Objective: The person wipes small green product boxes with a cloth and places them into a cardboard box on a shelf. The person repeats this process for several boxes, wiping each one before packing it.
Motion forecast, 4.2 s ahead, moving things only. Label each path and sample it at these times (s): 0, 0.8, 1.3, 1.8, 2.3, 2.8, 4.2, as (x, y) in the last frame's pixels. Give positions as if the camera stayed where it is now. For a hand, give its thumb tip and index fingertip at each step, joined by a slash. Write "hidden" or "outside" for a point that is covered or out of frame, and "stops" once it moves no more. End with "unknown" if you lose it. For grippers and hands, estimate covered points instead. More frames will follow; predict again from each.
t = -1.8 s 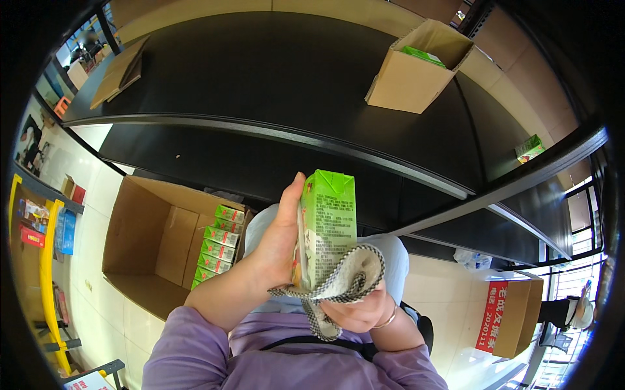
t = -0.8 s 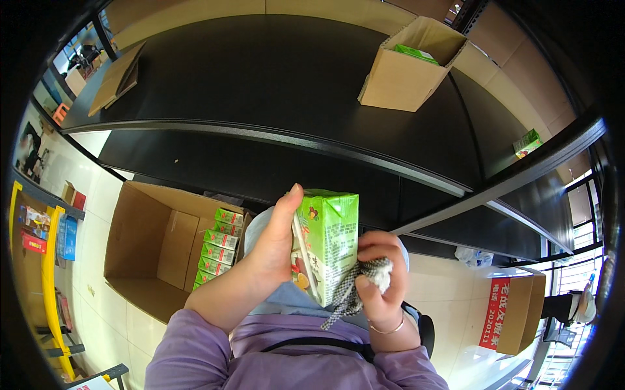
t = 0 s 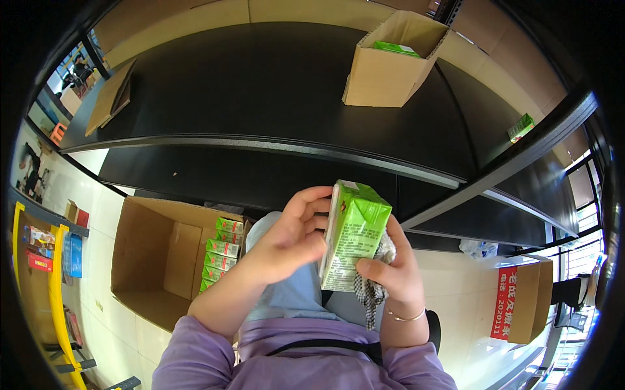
green drink carton: (353, 236) (345, 238) (338, 234) (336, 232) (339, 275) (340, 263) (346, 244)
white cloth with checkered edge: (375, 273) (369, 273) (360, 271) (357, 267) (362, 305) (347, 298) (360, 281)
left hand: (328, 238)/(334, 191) (336, 260)/(328, 194) (335, 256)/(325, 194) (332, 263)/(327, 195) (309, 303)/(350, 240) (310, 278)/(329, 217) (314, 262)/(319, 217)
right hand: (355, 266)/(362, 212) (349, 270)/(355, 213) (342, 268)/(351, 212) (335, 272)/(354, 214) (334, 307)/(355, 223) (327, 282)/(354, 227) (346, 264)/(369, 214)

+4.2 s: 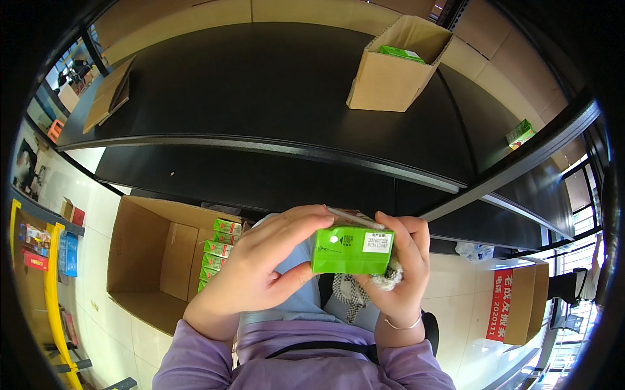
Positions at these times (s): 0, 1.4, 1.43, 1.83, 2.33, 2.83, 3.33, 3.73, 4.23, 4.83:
green drink carton: (353, 248) (345, 104) (345, 103) (345, 103) (346, 106) (347, 146) (428, 28) (427, 37) (440, 39) (446, 49)
white cloth with checkered edge: (366, 285) (394, 141) (401, 138) (471, 124) stops
left hand: (321, 266)/(327, 221) (329, 94)/(324, 65) (329, 95)/(325, 66) (327, 97)/(322, 70) (329, 110)/(322, 76) (322, 163)/(337, 121) (399, 38)/(411, 4) (405, 46)/(407, 19) (423, 46)/(420, 20) (439, 68)/(429, 42)
right hand: (350, 267)/(376, 218) (383, 117)/(400, 93) (395, 114)/(413, 94) (410, 115)/(421, 91) (355, 122)/(371, 92) (374, 164)/(380, 128) (459, 53)/(465, 24) (440, 53)/(449, 35) (453, 59)/(460, 41) (455, 65)/(459, 45)

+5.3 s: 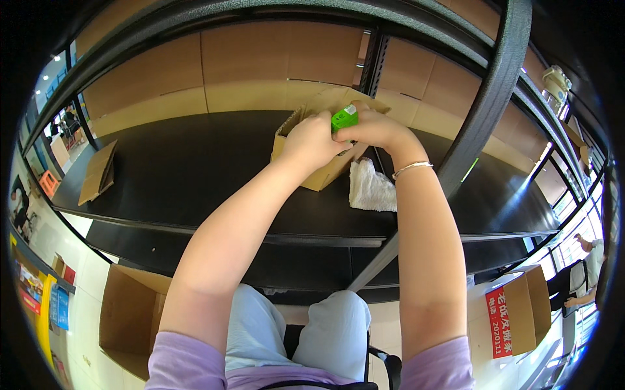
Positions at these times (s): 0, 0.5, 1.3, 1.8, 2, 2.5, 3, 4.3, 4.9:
green drink carton: (345, 120) (340, 123) (340, 148) (335, 149) (336, 151) (333, 154) (336, 156) (322, 169) (317, 158)
green drink carton: hidden hidden (317, 146) (309, 143) (310, 144) (307, 149) (304, 144) (290, 169) (293, 170)
small open cardboard box: (327, 151) (327, 151) (323, 149) (320, 149) (317, 148) (311, 153) (312, 152) (299, 158) (296, 164)
left hand: (347, 148)/(326, 130) (345, 145)/(326, 133) (327, 160)/(323, 145) (303, 163)/(300, 137) (305, 165)/(295, 143) (303, 168)/(292, 146) (289, 149)/(289, 138) (268, 181)/(270, 162) (270, 182)/(273, 163)
right hand: (340, 136)/(354, 110) (338, 131)/(343, 112) (331, 149)/(342, 141) (311, 141)/(335, 142) (310, 143)/(328, 145) (311, 145)/(323, 144) (305, 156)/(314, 144) (322, 174)/(314, 155) (308, 154)/(329, 154)

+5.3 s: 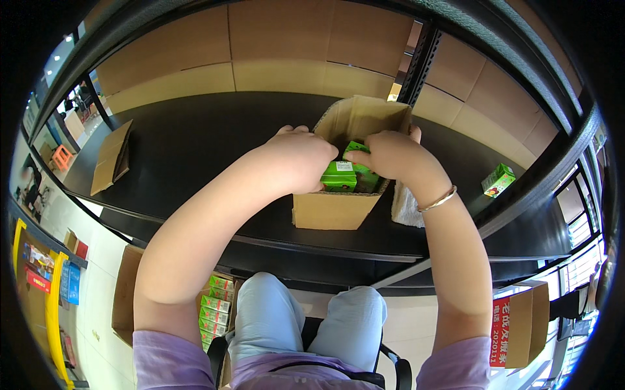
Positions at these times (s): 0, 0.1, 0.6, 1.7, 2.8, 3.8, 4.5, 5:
green drink carton: (358, 161) (357, 166) (365, 176) (358, 168) (360, 171) (360, 171) (362, 166) (368, 158)
green drink carton: (339, 176) (336, 176) (336, 178) (335, 177) (334, 136) (333, 142) (335, 130) (336, 118)
left hand: (310, 189)/(317, 165) (310, 190)/(317, 166) (312, 190)/(315, 167) (313, 191)/(304, 159) (323, 137)/(319, 112) (319, 125)/(320, 105) (344, 168)/(347, 150) (353, 181)/(354, 139)
right hand: (351, 160)/(373, 161) (346, 156)/(369, 162) (348, 153)/(371, 158) (352, 182)/(344, 155) (349, 132)/(347, 113) (343, 129)/(343, 121) (372, 181)/(374, 152) (374, 174)/(364, 140)

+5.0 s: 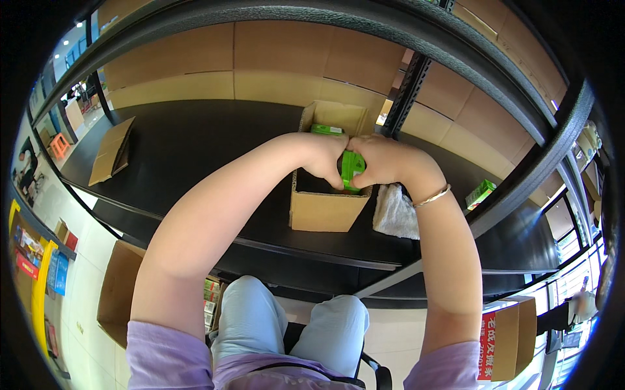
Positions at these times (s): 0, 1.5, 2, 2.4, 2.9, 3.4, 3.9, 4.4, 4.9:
green drink carton: (353, 170) (349, 147) (352, 134) (353, 139) (351, 137) (351, 136) (351, 128) (346, 154) (346, 154)
green drink carton: (327, 132) (327, 132) (331, 135) (326, 138) (326, 136) (327, 134) (327, 129) (325, 146) (325, 146)
left hand: (336, 190)/(340, 151) (333, 153)/(335, 136) (314, 154)/(308, 157) (312, 174)/(314, 166) (323, 174)/(329, 158) (322, 177)/(324, 168) (327, 166)/(328, 164) (315, 168)/(315, 152) (309, 192)/(297, 172)
right hand: (356, 184)/(349, 153) (357, 144)/(353, 140) (346, 166)/(344, 168) (334, 167)/(333, 160) (333, 168)/(334, 165) (333, 169)/(334, 167) (336, 156)/(336, 155) (346, 146)/(345, 134) (339, 202)/(350, 196)

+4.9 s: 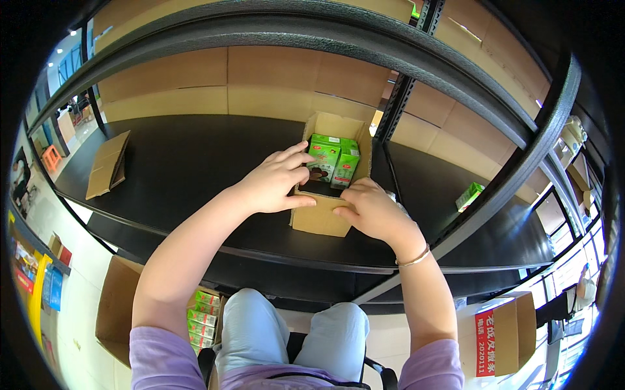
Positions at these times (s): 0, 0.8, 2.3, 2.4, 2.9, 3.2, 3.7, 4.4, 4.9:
green drink carton: hidden hidden (206, 316) (206, 315) (206, 313) (199, 304) (215, 298) (270, 299) (314, 273)
left hand: (310, 203)/(298, 184) (181, 260)/(180, 250) (198, 311)/(199, 321) (197, 308)/(198, 321) (195, 305)/(198, 316) (184, 297)/(186, 294) (204, 305)/(207, 298) (251, 315)/(255, 294) (285, 283)/(292, 255)
right hand: (339, 212)/(349, 205) (319, 295)/(316, 291) (213, 324)/(213, 312) (210, 323)/(211, 309) (207, 320)/(210, 309) (200, 313)/(207, 298) (218, 304)/(221, 293) (275, 318)/(280, 289) (316, 281)/(328, 257)

